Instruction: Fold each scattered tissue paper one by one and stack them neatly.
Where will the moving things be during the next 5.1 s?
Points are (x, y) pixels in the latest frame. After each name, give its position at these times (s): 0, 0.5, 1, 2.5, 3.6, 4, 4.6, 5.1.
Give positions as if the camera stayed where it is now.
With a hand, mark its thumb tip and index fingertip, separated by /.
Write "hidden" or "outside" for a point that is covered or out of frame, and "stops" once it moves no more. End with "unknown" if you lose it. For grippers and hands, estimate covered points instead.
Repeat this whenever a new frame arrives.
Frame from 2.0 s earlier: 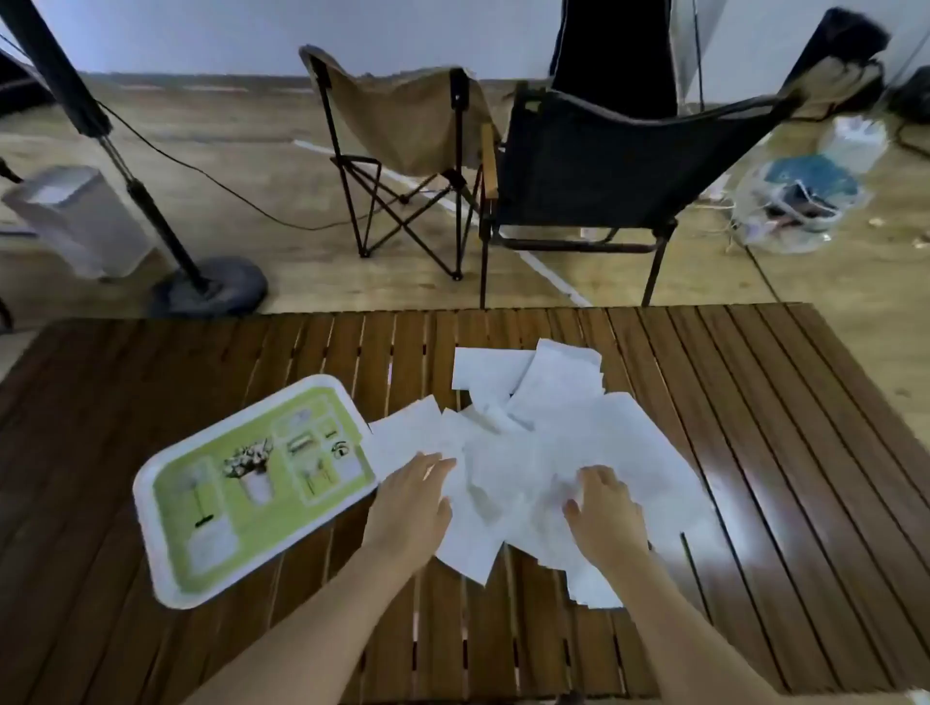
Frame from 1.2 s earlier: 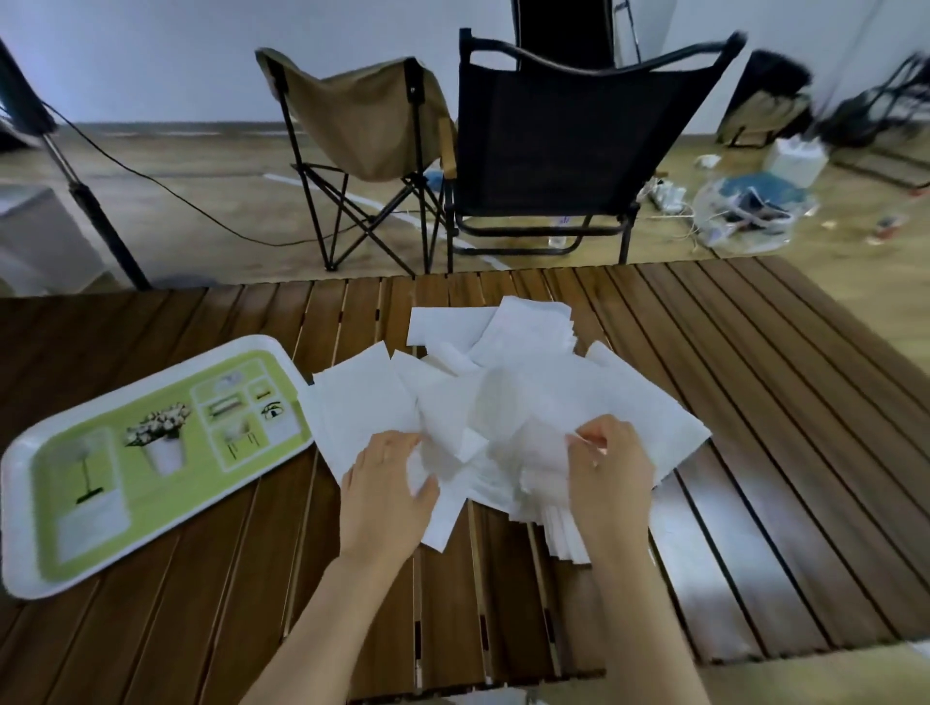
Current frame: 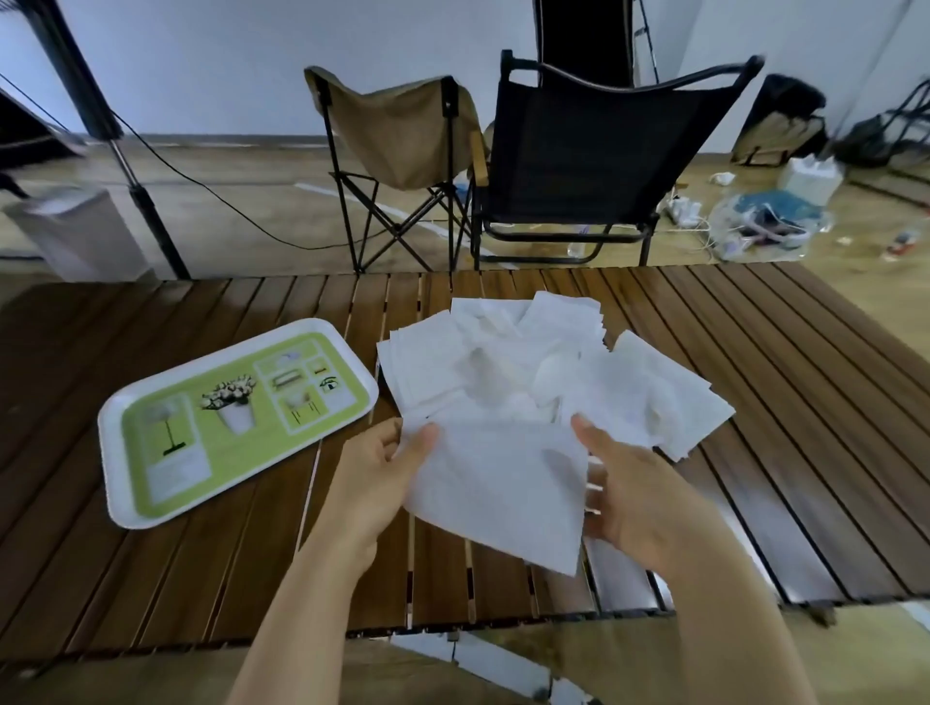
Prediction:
white rectangular tissue: (498, 487) (458, 450) (476, 437) (422, 522) (422, 522) (422, 522) (422, 522) hidden
white rectangular tissue: hidden hidden (455, 395) (455, 395) (468, 497) (456, 494) (435, 518) (439, 516)
left hand: (436, 422)/(442, 422) (419, 449)/(424, 422) (417, 437)/(418, 404) (379, 496)/(378, 485) (462, 437)/(463, 418) (404, 418)/(413, 428) (384, 507)/(377, 517) (389, 527)/(371, 528)
right hand: (560, 420)/(545, 438) (542, 438)/(539, 407) (541, 419)/(540, 395) (502, 394)/(507, 371) (476, 421)/(481, 408) (481, 490)/(495, 475) (517, 498)/(510, 482) (535, 481)/(528, 469)

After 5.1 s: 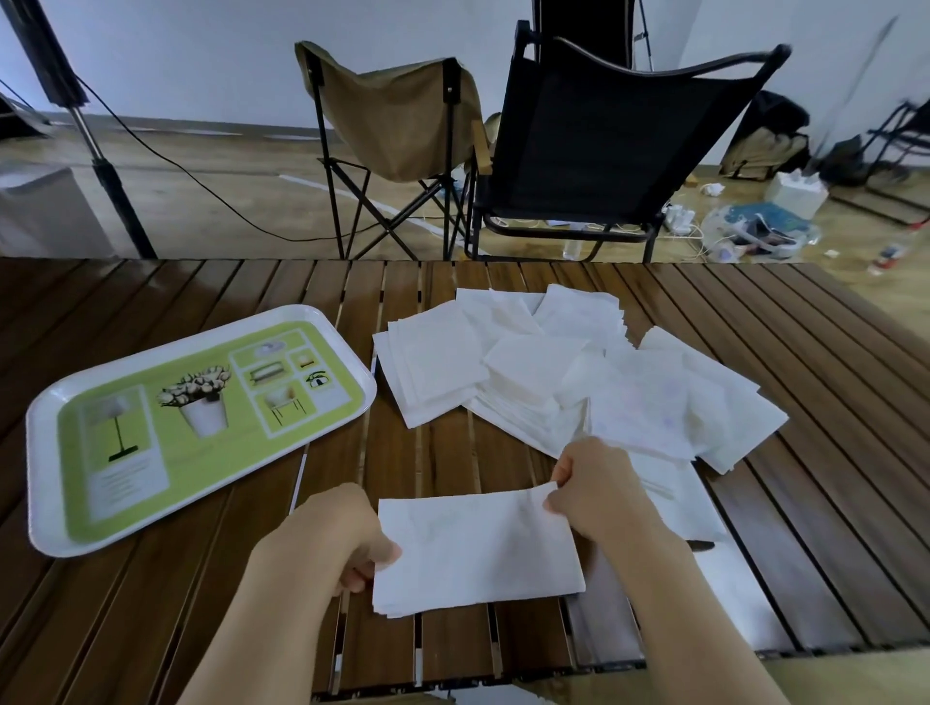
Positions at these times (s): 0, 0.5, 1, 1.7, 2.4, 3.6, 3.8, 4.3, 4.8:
white rectangular tissue: (477, 549) (551, 542) stops
white square tissue: (639, 404) (636, 399) (622, 418) (540, 494) (492, 553) (468, 563) stops
white square tissue with faint dots: hidden hidden hidden hidden hidden (596, 451) (593, 452) (587, 440) (513, 494)
left hand: (392, 553)/(369, 555) (396, 495)/(377, 525) (412, 491)/(400, 484) (477, 458)/(477, 470) (463, 507)/(461, 500) (404, 505)/(379, 509) (409, 491)/(391, 508) (435, 478)/(419, 455) (467, 446)/(469, 452)
right hand: (565, 497)/(556, 483) (637, 442)/(622, 427) (643, 428)/(624, 421) (576, 437)/(562, 415) (511, 517)/(508, 476) (584, 483)/(587, 454) (609, 478)/(601, 461) (594, 407)/(595, 419) (515, 446)/(525, 450)

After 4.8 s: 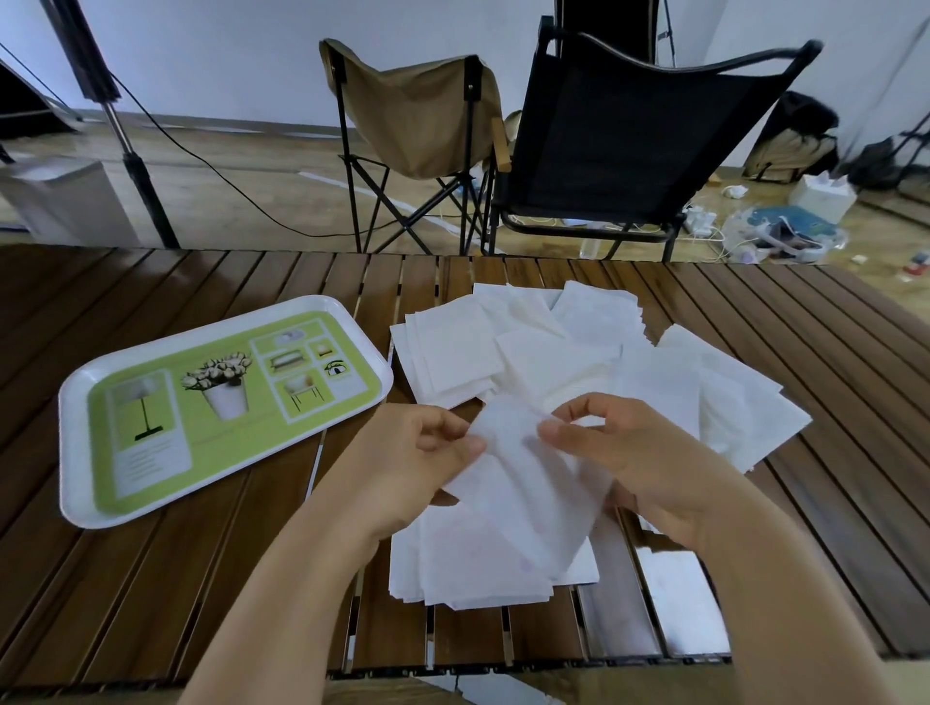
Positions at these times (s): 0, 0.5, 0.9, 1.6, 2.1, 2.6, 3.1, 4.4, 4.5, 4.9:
white square tissue with faint dots: (530, 480) (479, 535) (481, 540) (482, 548) (482, 548) (482, 548) (482, 548) (482, 548) (482, 548) hidden
white creased tissue: hidden (629, 440) (629, 440) (616, 442) (587, 433) (565, 491) (512, 462) (516, 445) (503, 443) (484, 539)
left hand: (484, 433)/(486, 439) (429, 536)/(413, 533) (427, 543)/(405, 548) (440, 465)/(430, 480) (527, 467)/(491, 364) (533, 430)/(521, 395) (489, 395)/(490, 386) (480, 400)/(477, 407) (472, 396)/(466, 407) (436, 474)/(434, 478)
right hand: (532, 435)/(542, 439) (521, 512)/(522, 475) (563, 481)/(555, 456) (648, 430)/(645, 434) (595, 387)/(598, 398) (600, 375)/(587, 375) (553, 443)/(544, 396) (562, 407)/(562, 413) (563, 405)/(559, 416) (534, 482)/(524, 487)

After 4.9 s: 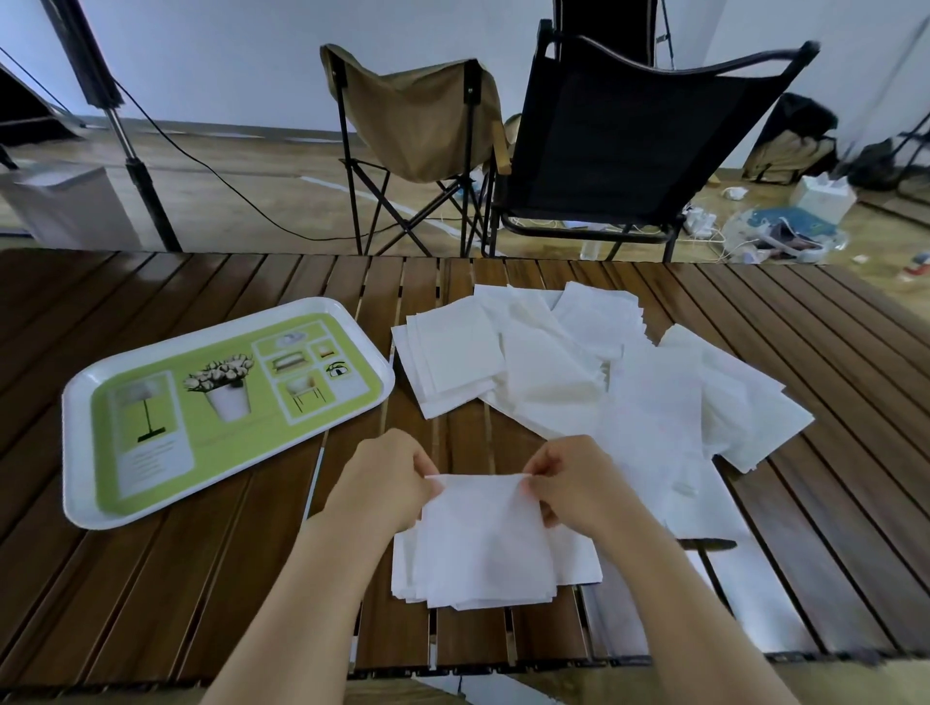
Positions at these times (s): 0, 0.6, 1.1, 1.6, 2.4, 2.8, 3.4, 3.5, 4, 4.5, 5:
white square tissue: (639, 429) (633, 436) (614, 412) (512, 444) (487, 534) stops
thin white tissue: hidden hidden hidden hidden hidden (649, 426) (641, 427) (639, 418) (542, 428) (524, 458) (516, 445)
left hand: (438, 474)/(436, 478) (446, 461)/(437, 461) (461, 441)/(451, 436) (469, 412)/(470, 421) (451, 496)/(443, 512) (441, 489)/(403, 499) (434, 468)/(417, 493) (435, 464)/(424, 489) (518, 437)/(478, 402) (485, 402)/(489, 412) (500, 414)/(495, 418)
right hand: (537, 482)/(527, 486) (641, 464)/(686, 452) (616, 409)/(625, 420) (530, 483)/(521, 400) (547, 546)/(543, 543) (578, 486)/(569, 480) (640, 447)/(636, 433) (640, 438)/(632, 426) (588, 393)/(574, 381) (560, 395)/(557, 388) (552, 420)/(550, 408)

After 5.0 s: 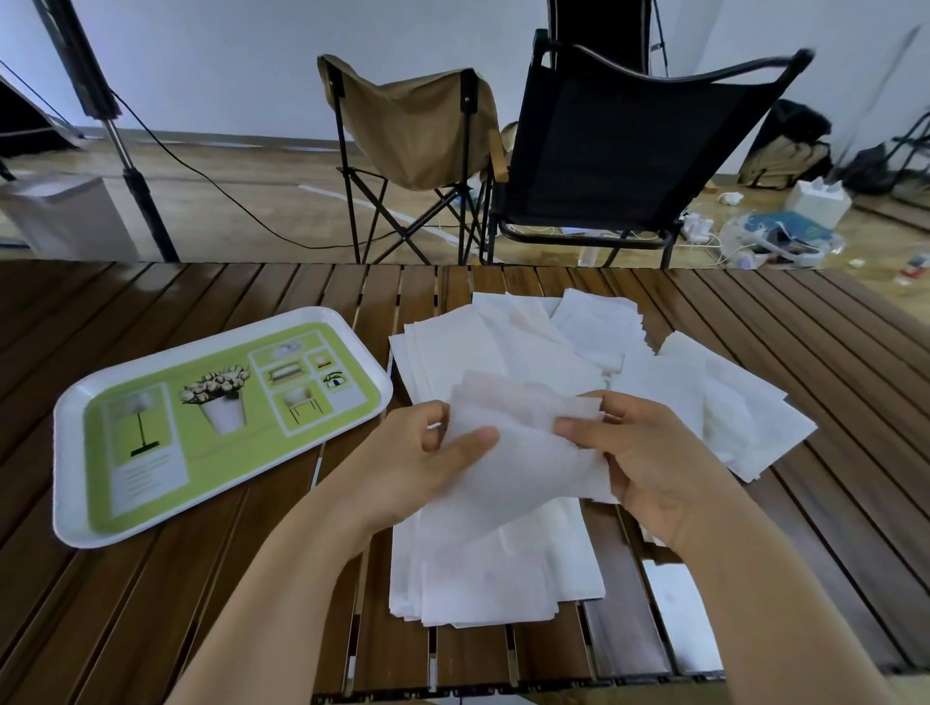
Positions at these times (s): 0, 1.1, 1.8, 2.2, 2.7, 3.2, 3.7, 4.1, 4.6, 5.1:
thin white tissue: (516, 458) (506, 404) (497, 431) (520, 490) (511, 454) (511, 464) (500, 495) (487, 550) (482, 551) (480, 588)
long white tissue: hidden hidden hidden hidden hidden hidden (563, 435) (563, 435) (563, 435) (614, 420)
left hand: (500, 427)/(494, 430) (444, 405)/(452, 409) (409, 356)/(433, 372) (518, 440)/(526, 460) (499, 453)/(490, 413) (479, 455)/(476, 444) (449, 444)/(440, 479) (447, 490)/(422, 523) (429, 502)/(413, 514) (425, 503)/(408, 528)
right hand: (553, 432)/(550, 419) (642, 379)/(653, 378) (522, 445)/(501, 441) (548, 447)/(513, 435) (561, 455)/(563, 388) (547, 464)/(544, 444) (543, 455)/(547, 474) (537, 492)/(542, 500) (548, 504)/(570, 447) (649, 381)/(642, 393)

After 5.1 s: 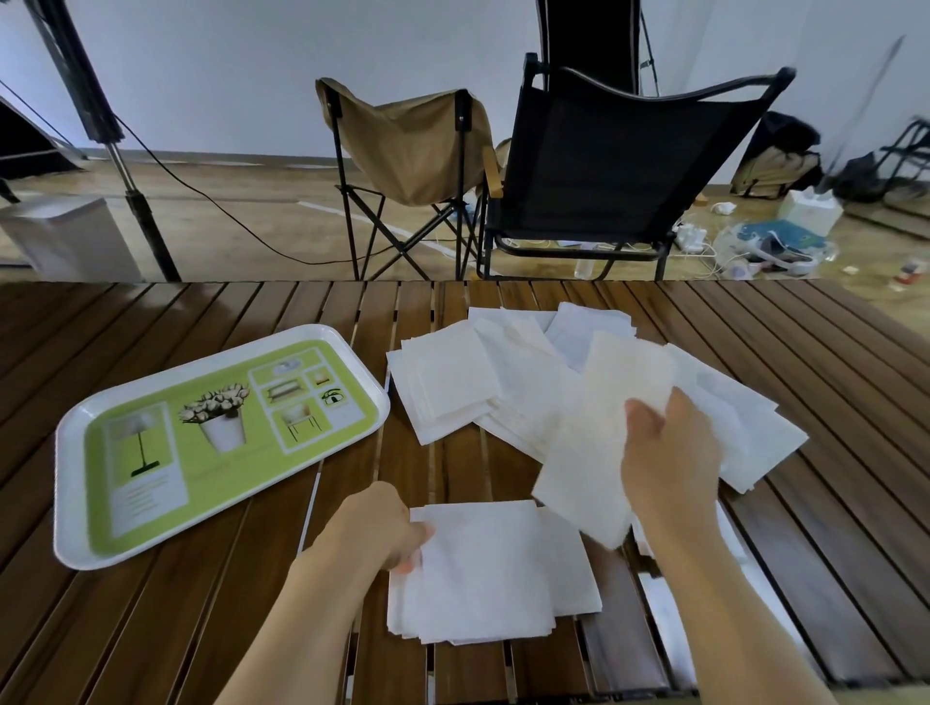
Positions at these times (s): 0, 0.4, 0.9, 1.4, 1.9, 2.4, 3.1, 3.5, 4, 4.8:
long white tissue: (603, 436) (586, 487) (599, 569) (529, 498) (521, 468) (578, 410) (570, 414) (541, 461) (503, 553) (504, 569)
small white dotted tissue: hidden hidden hidden (465, 570) (469, 548) (472, 497) (483, 566) (472, 572) (472, 572) hidden
left hand: (423, 520)/(406, 544) (441, 417)/(422, 460) (529, 498)/(512, 448) (465, 470)/(480, 466) (458, 537)/(449, 485) (473, 538)/(495, 505) (439, 598)/(441, 551) (417, 493)/(404, 529) (433, 535)/(417, 543) (425, 490)/(415, 506)
right hand: (640, 395)/(633, 407) (565, 412)/(566, 436) (515, 517)/(529, 519) (573, 530)/(559, 497) (567, 473)/(570, 466) (611, 431)/(611, 428) (609, 429)/(618, 422) (586, 457)/(584, 447) (550, 541)/(557, 526) (613, 484)/(628, 460)

